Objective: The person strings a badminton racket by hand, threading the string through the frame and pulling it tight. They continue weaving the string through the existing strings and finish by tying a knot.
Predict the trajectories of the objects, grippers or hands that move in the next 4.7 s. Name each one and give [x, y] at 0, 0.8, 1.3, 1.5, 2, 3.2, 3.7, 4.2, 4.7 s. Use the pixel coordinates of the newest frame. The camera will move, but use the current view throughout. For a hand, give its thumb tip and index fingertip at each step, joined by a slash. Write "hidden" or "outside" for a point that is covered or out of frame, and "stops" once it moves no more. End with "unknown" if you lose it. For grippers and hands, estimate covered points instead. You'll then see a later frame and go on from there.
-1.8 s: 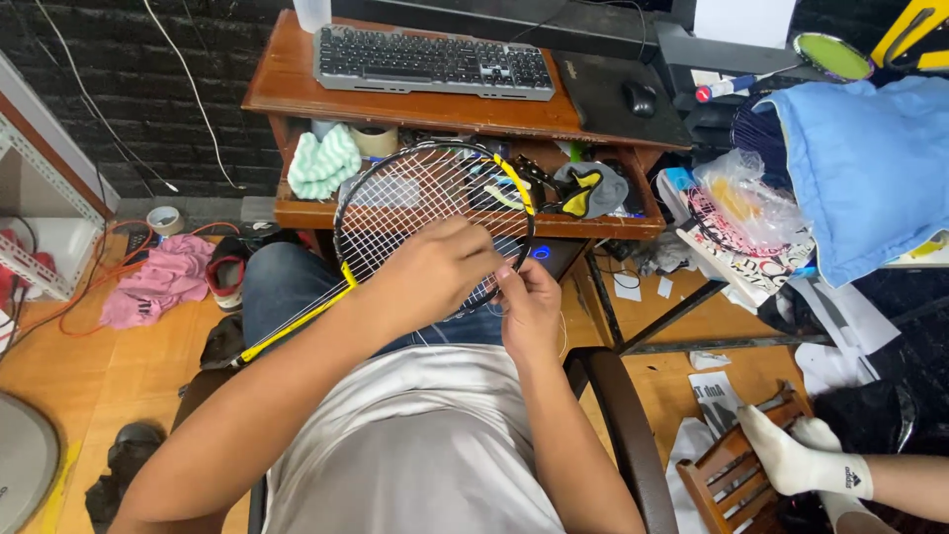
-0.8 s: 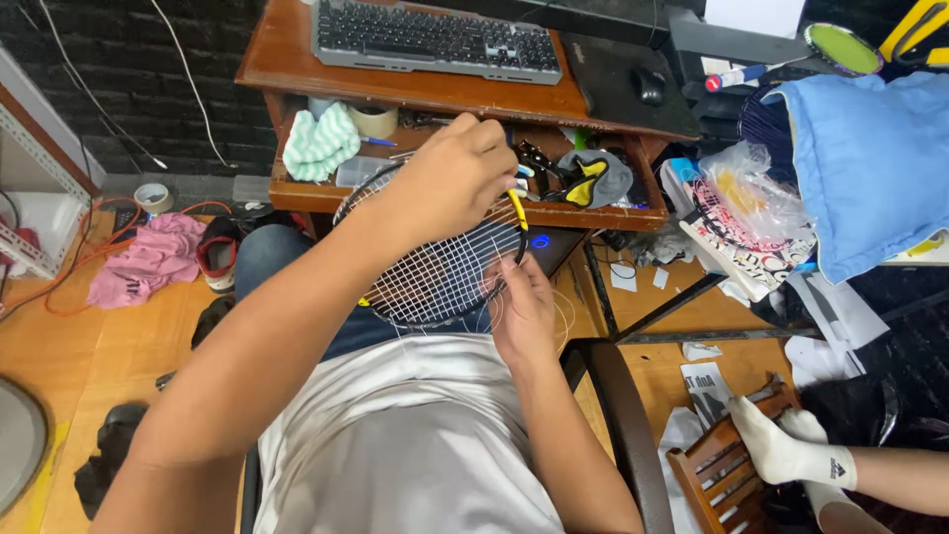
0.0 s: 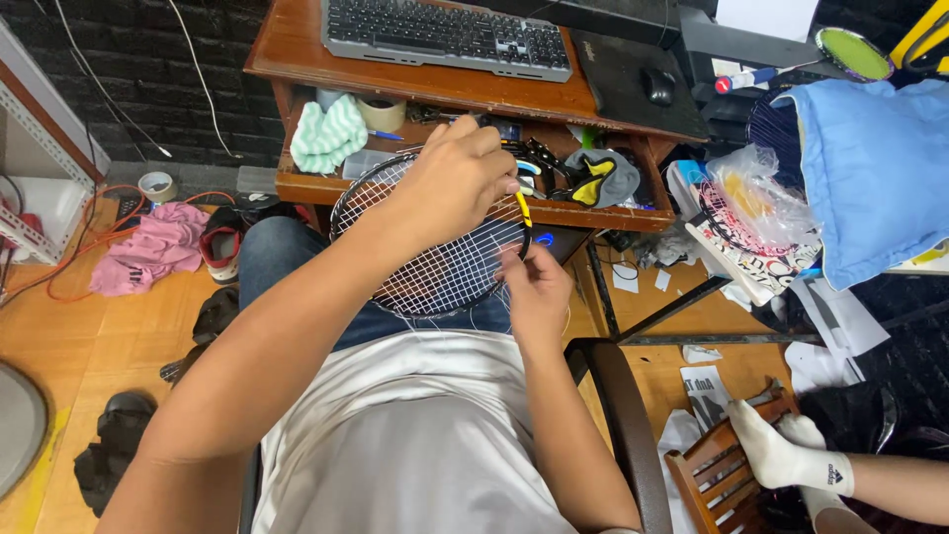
black and yellow badminton racket: [427, 270] [421, 274] [416, 288] [416, 290] [420, 279] [421, 293] [417, 304] stops
white racket string: [501, 282] [499, 264] [502, 259] [503, 261] [500, 250] [499, 247] [501, 254] [493, 244] [492, 247]
left hand: [516, 192]/[507, 179] [510, 201]/[503, 188] [495, 259]/[497, 247] [495, 264]/[498, 255] [478, 216]/[491, 192] [472, 222]/[498, 204] [494, 262]/[499, 247] [472, 235]/[480, 217] [462, 235]/[479, 220]

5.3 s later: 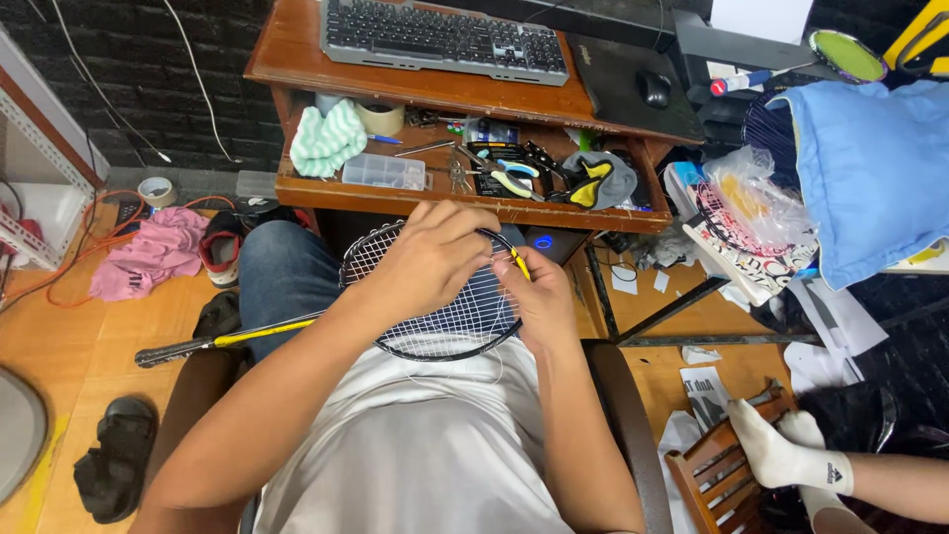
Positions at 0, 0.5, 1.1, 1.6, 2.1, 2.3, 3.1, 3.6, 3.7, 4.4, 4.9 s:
black and yellow badminton racket: [423, 319] [418, 320] [419, 326] [409, 319] [411, 305] [412, 306] [404, 313] [405, 323] stops
white racket string: [492, 258] [484, 255] [473, 258] [464, 254] [463, 238] [466, 239] [470, 256] [476, 289] [476, 286] [470, 279] [470, 275]
left hand: [483, 265]/[480, 255] [456, 259]/[470, 231] [461, 265]/[458, 249] [452, 265]/[452, 248] [445, 243]/[443, 235] [449, 240]/[452, 237] [462, 247]/[466, 242] [458, 262]/[469, 254] [458, 260]/[469, 250] [458, 261]/[472, 232] [460, 261]/[469, 240]
right hand: [500, 265]/[497, 261] [497, 260]/[498, 260] [483, 267]/[484, 271] [470, 259]/[468, 256] [479, 248]/[471, 247] [481, 244]/[473, 246] [473, 259]/[477, 255] [482, 294]/[484, 307] [479, 295]/[480, 306] [475, 285]/[476, 290] [471, 284]/[477, 289]

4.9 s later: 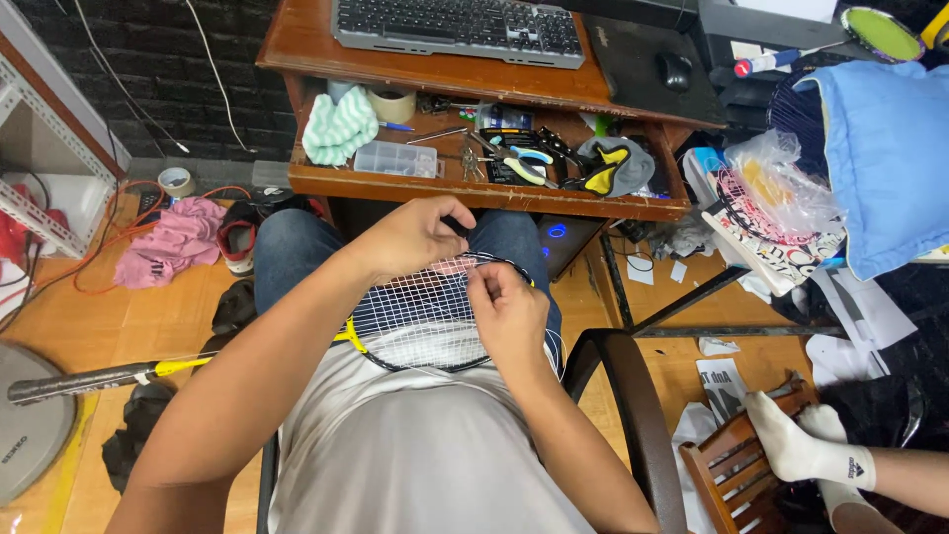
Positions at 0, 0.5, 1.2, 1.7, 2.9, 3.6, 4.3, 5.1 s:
black and yellow badminton racket: [412, 311] [415, 313] [418, 313] [419, 312] [424, 318] [415, 277] [372, 218] [363, 205]
white racket string: [472, 263] [477, 258] [479, 257] [484, 262] [495, 227] [511, 229] [510, 278] [524, 254]
left hand: [461, 249]/[471, 228] [466, 248]/[475, 236] [477, 251]/[480, 251] [476, 252]/[478, 251] [389, 306]/[392, 322] [350, 298]/[344, 255] [315, 260]/[310, 237] [307, 258]/[296, 224]
right hand: [472, 272]/[478, 277] [480, 266]/[483, 268] [480, 261]/[485, 264] [482, 271]/[490, 271] [499, 245]/[505, 243] [513, 247]/[514, 246] [572, 239]/[572, 243] [568, 254]/[566, 254]

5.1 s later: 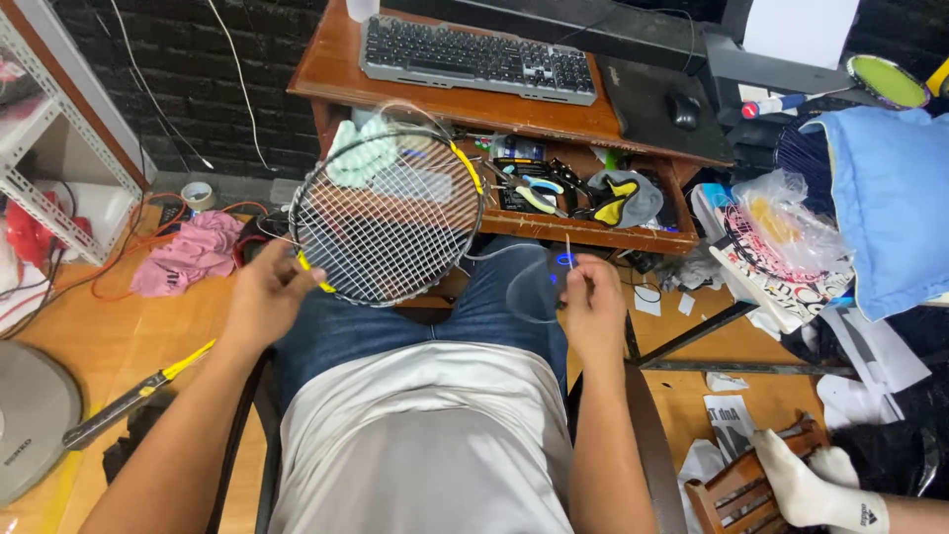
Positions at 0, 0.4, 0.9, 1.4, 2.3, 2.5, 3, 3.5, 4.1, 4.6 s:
black and yellow badminton racket: [377, 223] [392, 242] [361, 216] [385, 241] [326, 195] [349, 215] [349, 210] [375, 224] [378, 233] [383, 235]
white racket string: [531, 274] [477, 280] [501, 276] [472, 293] [548, 223] [545, 252] [558, 280] [500, 274] [482, 280] [479, 293]
left hand: [321, 272]/[311, 239] [330, 283]/[321, 257] [308, 267]/[296, 236] [328, 281]/[318, 252] [282, 254]/[267, 232] [301, 265]/[289, 237] [303, 263]/[292, 233] [322, 273]/[314, 241] [321, 277]/[321, 253] [325, 277]/[324, 248]
right hand: [574, 276]/[573, 275] [485, 290]/[483, 291] [558, 279]/[555, 284] [479, 292]/[477, 295] [542, 306]/[541, 308] [546, 301]/[544, 303] [625, 270]/[623, 270] [516, 242]/[513, 242] [502, 255]/[499, 255] [493, 265]/[493, 267]

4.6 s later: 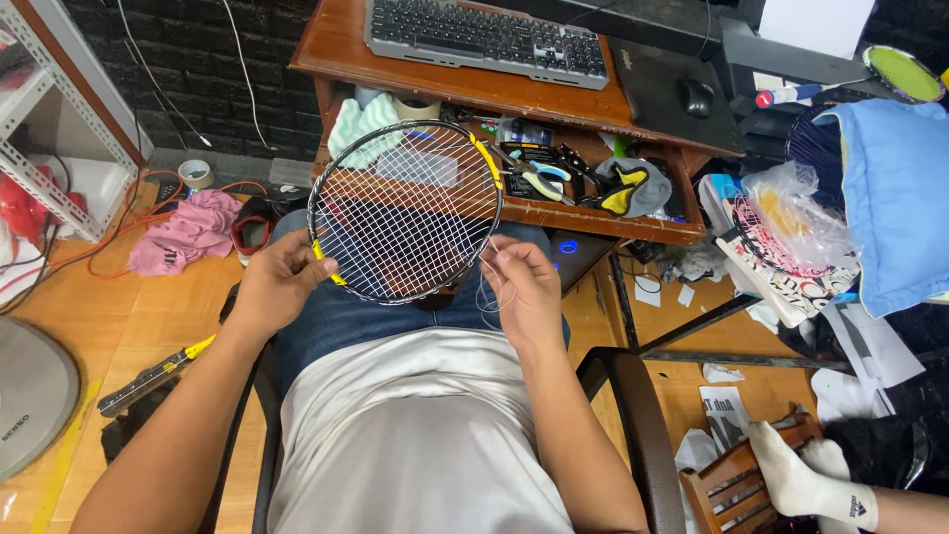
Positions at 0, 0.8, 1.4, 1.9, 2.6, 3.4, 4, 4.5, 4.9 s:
black and yellow badminton racket: [393, 223] [393, 224] [398, 224] [405, 220] [434, 231] [444, 232] [444, 232] [440, 230] [433, 224]
white racket string: [489, 285] [486, 290] [483, 289] [488, 287] [515, 283] [523, 282] [523, 281] [524, 287] [531, 287]
left hand: [334, 263]/[333, 234] [333, 263]/[333, 231] [339, 264]/[333, 230] [349, 265]/[328, 235] [379, 247]/[400, 237] [484, 228]/[508, 251] [478, 218]/[507, 256] [477, 211]/[504, 261] [467, 201]/[505, 260]
right hand: [504, 257]/[505, 260] [500, 261]/[498, 264] [494, 250]/[491, 249] [501, 243]/[498, 244] [526, 247]/[521, 244] [531, 252]/[527, 251] [532, 254]/[527, 254] [529, 255]/[526, 254] [542, 261]/[532, 262]

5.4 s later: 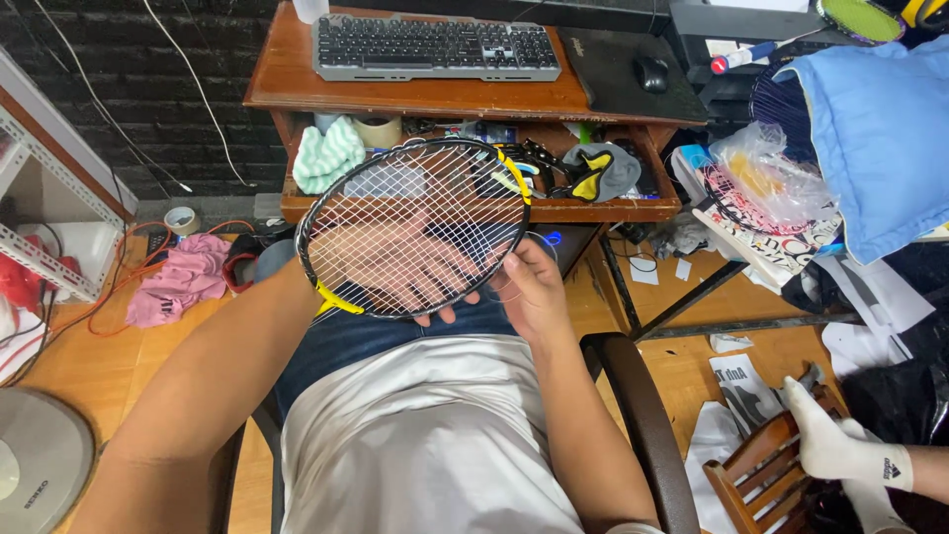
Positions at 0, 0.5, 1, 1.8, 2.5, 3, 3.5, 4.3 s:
black and yellow badminton racket: [403, 237] [403, 237] [416, 232] [411, 270] [414, 278] [419, 258] [422, 262] [422, 267]
white racket string: [506, 282] [492, 286] [494, 282] [487, 277] [494, 267] stops
left hand: [423, 209]/[467, 260] [277, 150]/[279, 144] [448, 321]/[430, 316] [499, 249]/[496, 221] [480, 258]/[505, 260] [498, 193]/[507, 176] [509, 197]/[511, 184] [488, 224]/[498, 205]
right hand: [512, 257]/[501, 252] [507, 258]/[496, 241] [515, 254]/[506, 248] [501, 257]/[499, 254] [499, 259]/[495, 254] [497, 245]/[495, 251] stops

